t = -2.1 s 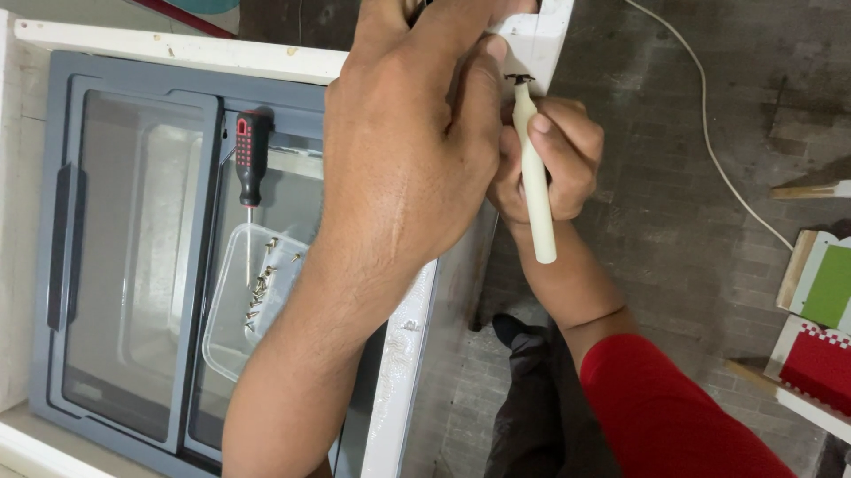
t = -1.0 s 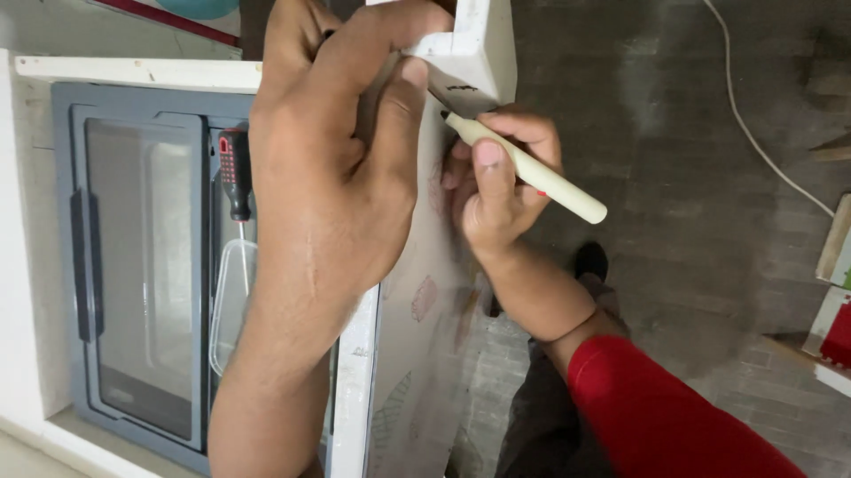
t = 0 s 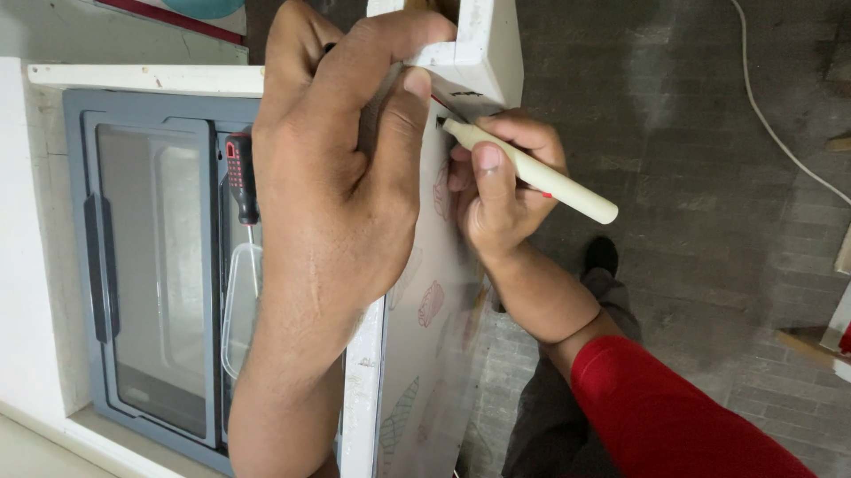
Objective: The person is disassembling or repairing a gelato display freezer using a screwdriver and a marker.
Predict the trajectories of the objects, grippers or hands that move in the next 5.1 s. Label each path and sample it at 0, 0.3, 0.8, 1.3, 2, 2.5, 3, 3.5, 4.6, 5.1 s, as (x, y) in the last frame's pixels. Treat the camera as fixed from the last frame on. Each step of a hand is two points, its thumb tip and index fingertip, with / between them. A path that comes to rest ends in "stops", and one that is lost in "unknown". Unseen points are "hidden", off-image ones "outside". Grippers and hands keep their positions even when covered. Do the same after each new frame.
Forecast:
cream marker pen: (528, 170) (532, 174) (530, 172) (530, 172) (572, 227) outside hidden outside (556, 179) (486, 180)
black marker cap: (328, 48) (331, 48) (327, 50) (325, 53) (325, 41) (735, 43) outside outside hidden hidden
left hand: (404, 78)/(428, 48) (405, 82)/(430, 49) (401, 94)/(428, 52) (403, 87)/(425, 51) (407, 71)/(427, 19) (418, 45)/outside outside outside (450, 62)/(449, 43) outside/(419, 24)
right hand: (490, 151)/(495, 131) (493, 153)/(495, 134) (492, 150)/(496, 133) (490, 149)/(494, 131) (540, 212)/(540, 195) outside unknown

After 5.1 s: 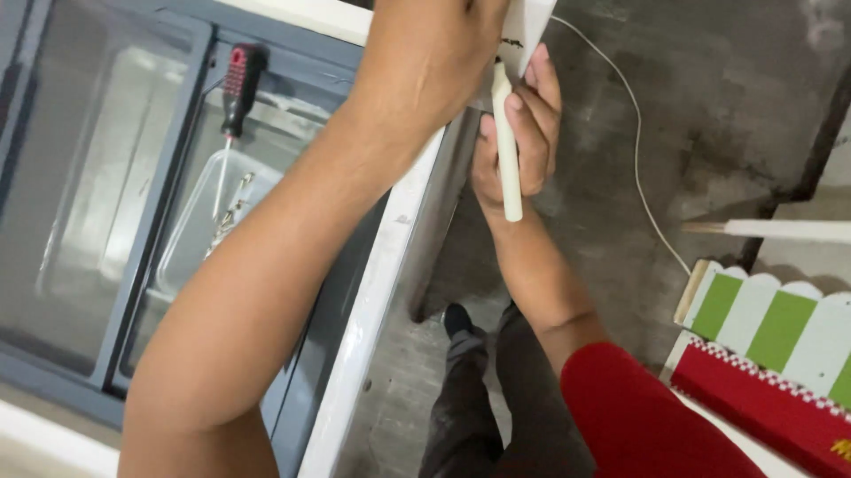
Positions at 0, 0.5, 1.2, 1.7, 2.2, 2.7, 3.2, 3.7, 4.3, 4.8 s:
cream marker pen: (507, 141) (509, 137) (511, 138) (514, 136) (610, 260) (842, 153) outside outside outside outside
left hand: outside/(490, 2) (502, 16)/(499, 43) (498, 29)/(494, 49) (488, 17)/(493, 36) outside outside outside outside outside outside
right hand: (490, 122)/(511, 98) (499, 109)/(514, 85) (498, 106)/(513, 82) (499, 112)/(518, 86) (588, 239)/(595, 225) (792, 143)/(789, 124) outside outside outside outside

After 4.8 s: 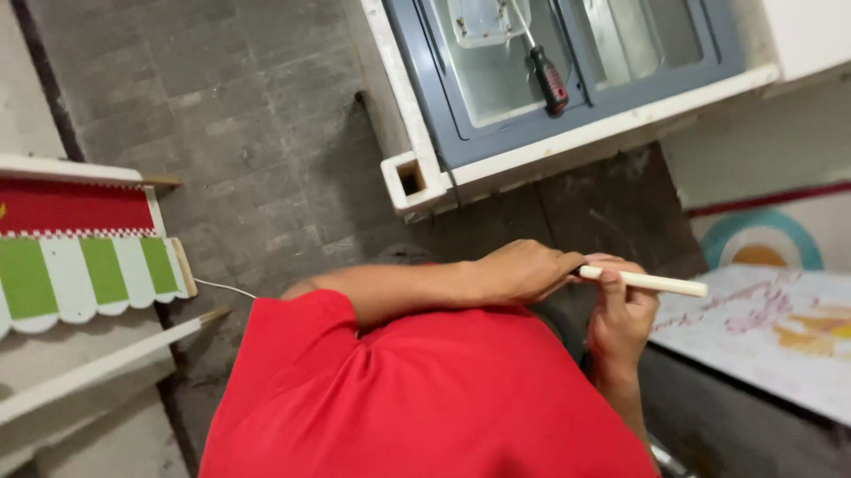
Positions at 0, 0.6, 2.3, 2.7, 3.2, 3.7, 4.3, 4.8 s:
cream marker pen: (642, 280) (718, 180) outside hidden hidden hidden hidden hidden
black marker cap: (576, 271) (647, 175) hidden hidden hidden hidden hidden hidden
black and red screwdriver: (541, 64) (541, 64) (541, 64) (541, 64) (541, 64) (541, 64) (542, 85) (634, 53)
white wooden drawer: hidden hidden (829, 127) outside (850, 85) hidden hidden hidden
left hand: (574, 284)/(572, 271) (593, 183)/(597, 163) (451, 124)/(436, 117) (472, 123)/(455, 115) (490, 120)/(476, 114) (508, 116)/(495, 113) (483, 274)/(489, 261) (325, 255)/(329, 241)
right hand: (609, 270)/(599, 269) (679, 177)/(670, 177) outside outside outside outside (538, 111)/(558, 83) (613, 84)/(621, 71)

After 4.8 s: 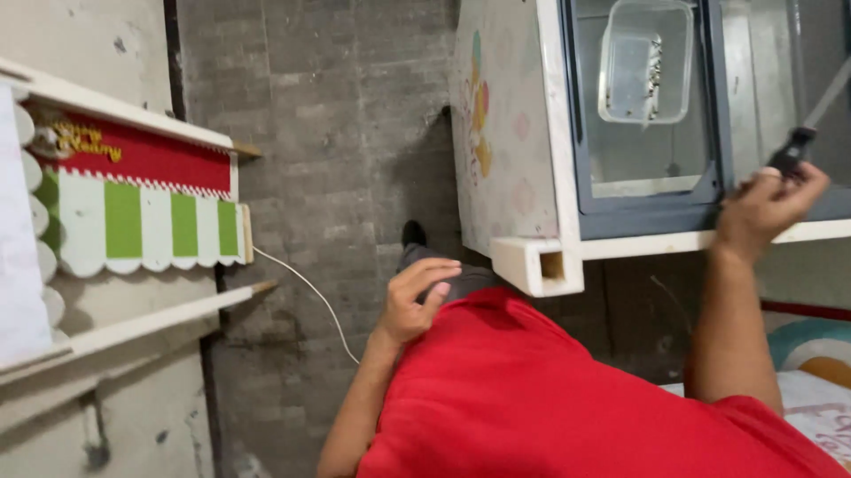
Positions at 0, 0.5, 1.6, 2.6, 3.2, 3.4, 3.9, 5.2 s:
black and red screwdriver: (796, 146) hidden (382, 255) (287, 152) (431, 225) (440, 239) stops
left hand: (445, 282)/(453, 271) (443, 115)/(458, 111) (430, 108)/(430, 123) (312, 103)/(304, 100) (453, 232)/(453, 236) (461, 246)/(462, 249) (458, 247)/(466, 250) (459, 253)/(455, 253)
right hand: (768, 174)/(781, 163) (788, 260)/(766, 256) (376, 258)/(370, 242) (275, 137)/(267, 143) (430, 227)/(430, 225) (437, 242)/(434, 235) (436, 250)/(435, 244) (430, 253)/(432, 242)

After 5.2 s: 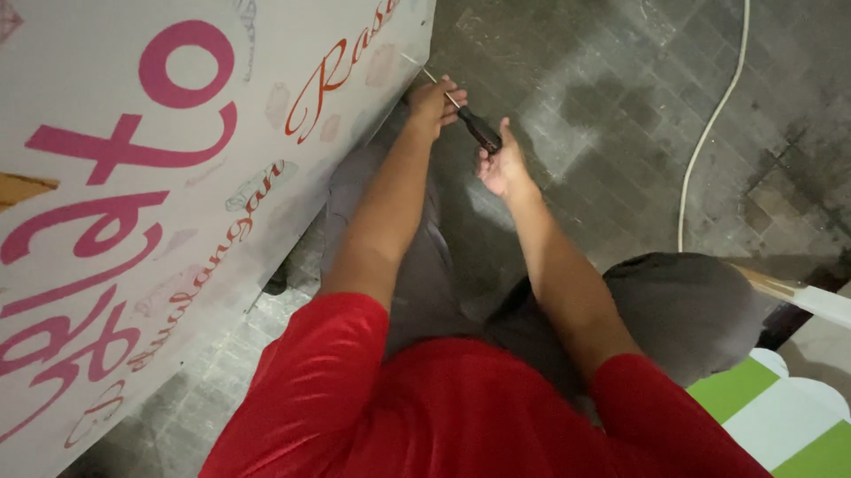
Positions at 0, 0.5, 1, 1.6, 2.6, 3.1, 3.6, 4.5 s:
left hand: (449, 78)/(454, 85) (445, 80)/(454, 85) (446, 76)/(456, 81) (444, 74)/(454, 79) (438, 69)/(450, 70) (437, 69)/(449, 69) (432, 68)/(445, 67) (434, 61)/(440, 60)
right hand: (501, 119)/(481, 134) (505, 120)/(488, 131) (509, 120)/(493, 133) (500, 125)/(493, 133) (504, 119)/(503, 112) (515, 121)/(499, 125) (510, 120)/(490, 134) (505, 121)/(493, 121)

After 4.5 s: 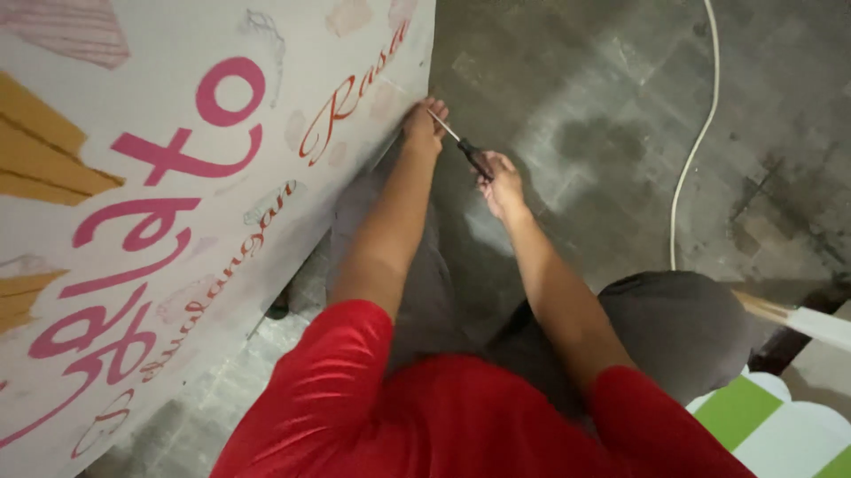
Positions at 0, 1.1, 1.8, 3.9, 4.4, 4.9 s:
black and red screwdriver: (467, 146) (470, 135) (486, 130) outside outside hidden
left hand: (426, 100)/(432, 99) (418, 84)/(427, 80) (408, 82)/(417, 76) unknown
right hand: (491, 153)/(481, 153) (481, 144)/(483, 135) (508, 140)/(502, 131) outside unknown

